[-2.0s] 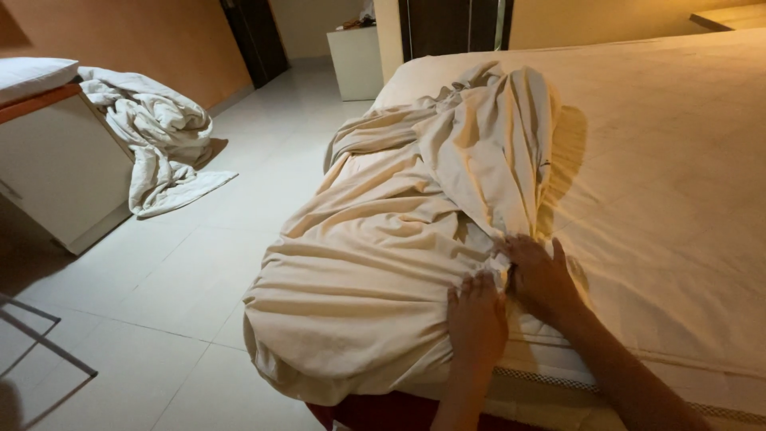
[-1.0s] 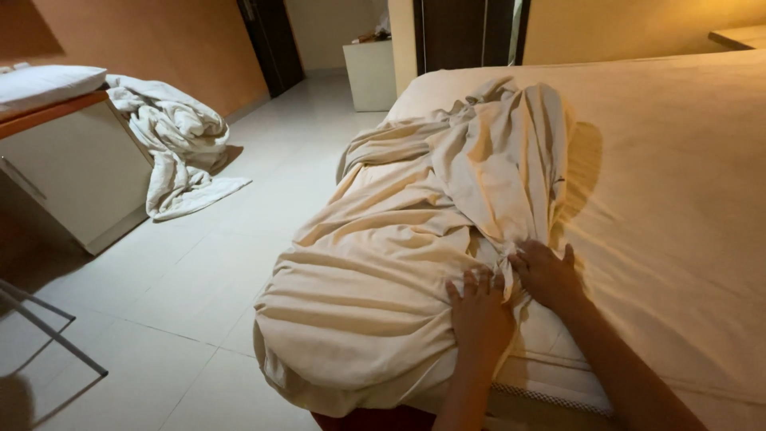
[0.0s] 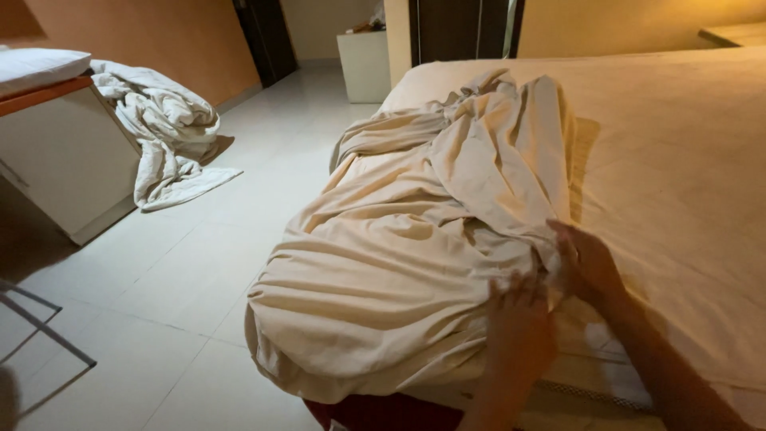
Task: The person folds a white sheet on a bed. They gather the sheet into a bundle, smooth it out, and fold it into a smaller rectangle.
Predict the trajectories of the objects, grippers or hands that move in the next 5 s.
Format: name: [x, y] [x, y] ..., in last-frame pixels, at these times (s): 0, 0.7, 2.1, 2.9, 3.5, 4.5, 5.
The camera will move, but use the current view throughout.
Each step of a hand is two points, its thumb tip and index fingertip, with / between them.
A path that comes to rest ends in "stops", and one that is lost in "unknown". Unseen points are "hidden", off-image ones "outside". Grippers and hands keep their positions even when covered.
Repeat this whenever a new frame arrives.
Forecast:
crumpled white sheet: [419, 227] [417, 221] [426, 227] [432, 231] [436, 234] stops
left hand: [554, 319]/[541, 283] [541, 311]/[520, 271] [543, 311]/[526, 275] [549, 331]/[543, 299] [590, 353]/[575, 313] [579, 345]/[551, 301] [625, 386]/[593, 333]
right hand: [558, 236]/[548, 226] [535, 250]/[533, 234] [538, 271]/[542, 249] [551, 300]/[552, 293] [586, 301]/[581, 274] [576, 310]/[573, 281] [609, 345]/[602, 305]

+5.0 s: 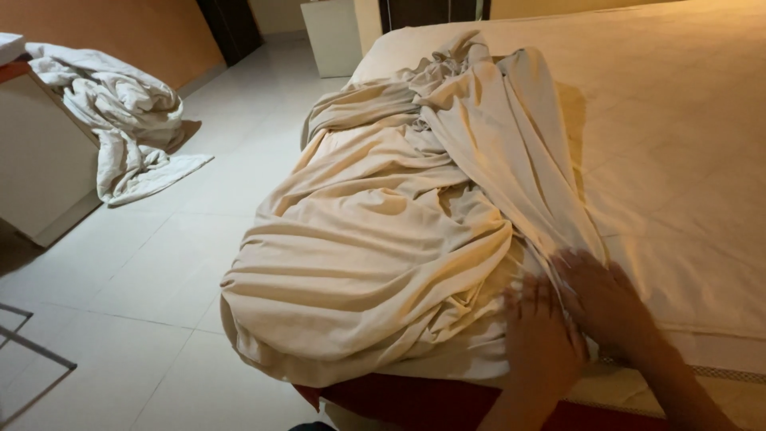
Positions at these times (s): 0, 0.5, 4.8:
crumpled white sheet: [407, 204] [404, 204] [422, 200]
left hand: [575, 325]/[549, 283] [549, 295]/[526, 263] [505, 379]/[495, 343]
right hand: [564, 293]/[558, 258] [547, 266]/[553, 238] [553, 260]/[549, 239]

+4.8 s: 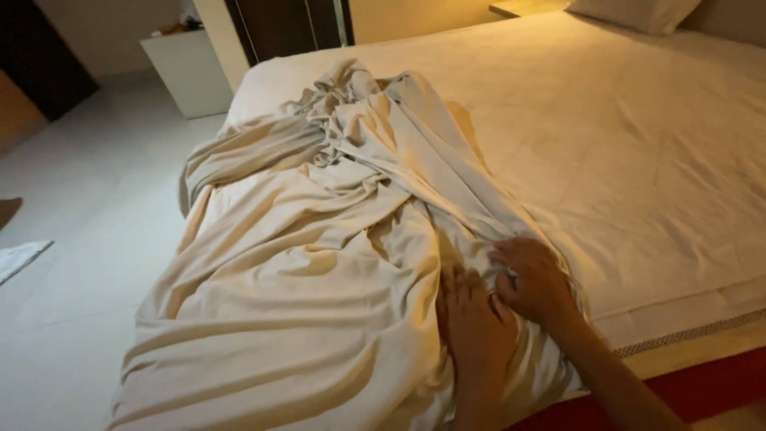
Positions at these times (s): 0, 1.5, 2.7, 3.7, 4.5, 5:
crumpled white sheet: [349, 249] [381, 248] [388, 248] [390, 249] [376, 257] [365, 250]
left hand: [501, 429]/[475, 388] [519, 308]/[495, 277] [478, 293]/[452, 268] [482, 300]/[457, 280] [487, 307]/[464, 285] [481, 285]/[451, 267]
right hand: [501, 277]/[492, 257] [509, 274]/[508, 248] [473, 271]/[465, 247] [479, 269]/[467, 252] [511, 249]/[502, 221] [501, 269]/[489, 235]

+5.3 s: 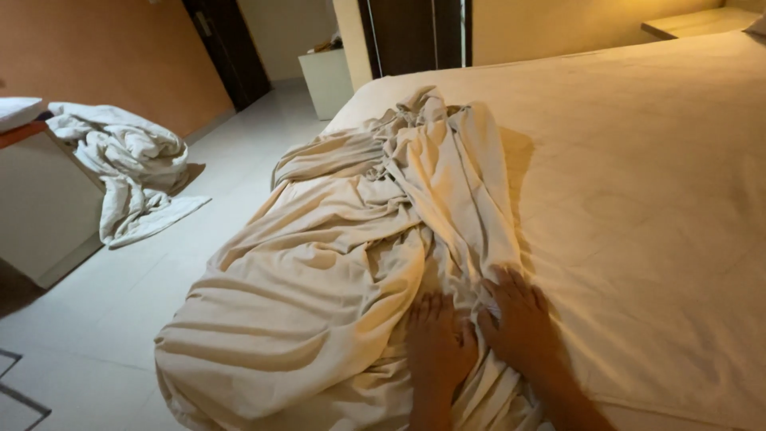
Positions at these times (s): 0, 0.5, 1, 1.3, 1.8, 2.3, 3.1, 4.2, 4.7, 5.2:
crumpled white sheet: [357, 257] [355, 266] [354, 268] [351, 270] [350, 267] [347, 266] [374, 272] [371, 276] [371, 281] [365, 278]
left hand: [464, 322]/[445, 293] [468, 324]/[452, 303] [491, 349]/[478, 324] [511, 373]/[500, 343] [502, 338]/[484, 312] [501, 336]/[473, 309] [615, 400]/[602, 353] [606, 411]/[584, 377] outside/[623, 415] [522, 377]/[487, 329]
right hand: [484, 313]/[486, 280] [495, 323]/[482, 296] [509, 340]/[492, 305] [537, 367]/[518, 328] [521, 315]/[517, 283] [505, 311]/[503, 282] [611, 363]/[600, 319] [585, 348]/[568, 307] [629, 382]/[603, 329] [537, 343]/[536, 306]

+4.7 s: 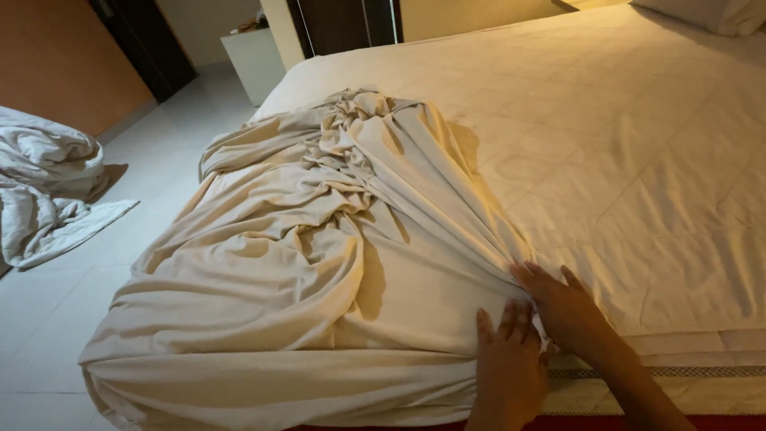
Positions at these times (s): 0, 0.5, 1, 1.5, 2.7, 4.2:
crumpled white sheet: [317, 249] [311, 246] [311, 244] [312, 248] [314, 236] [340, 213]
left hand: [545, 358]/[531, 325] [453, 310]/[424, 276] [436, 301]/[420, 277] [441, 305]/[432, 286] [468, 265]/[450, 242] [456, 211]/[434, 199]
right hand: [537, 301]/[516, 262] [464, 280]/[461, 251] [442, 289]/[436, 269] [447, 316]/[451, 275] [494, 256]/[489, 229] [483, 224]/[479, 207]

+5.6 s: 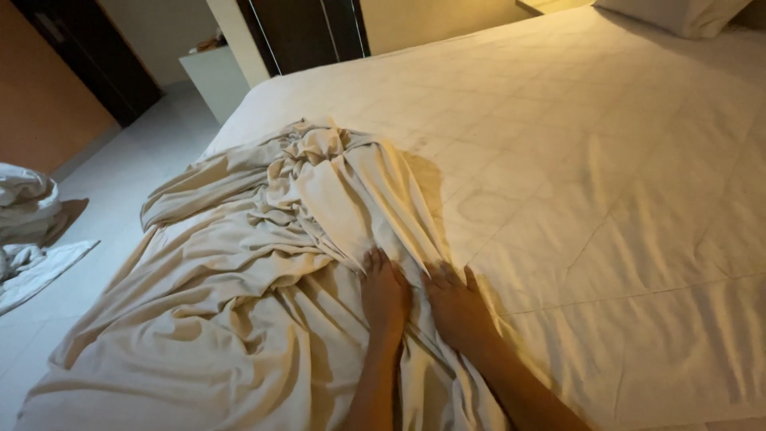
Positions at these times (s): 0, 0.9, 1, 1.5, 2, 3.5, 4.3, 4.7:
crumpled white sheet: [273, 285] [357, 250] [358, 254] [335, 271] [331, 279] [345, 303] [313, 313] [316, 324]
left hand: [394, 265]/[381, 251] [585, 253]/[577, 230] [588, 253]/[578, 232] [527, 273]/[498, 245] [516, 293]/[499, 271] [557, 352]/[497, 305] [534, 353]/[521, 326] [609, 397]/[600, 366]
right hand: [436, 298]/[427, 273] [614, 327]/[599, 285] [622, 326]/[609, 291] [553, 327]/[555, 305] [549, 334]/[539, 305] [563, 347]/[558, 316] [572, 352]/[554, 319] [635, 372]/[627, 350]

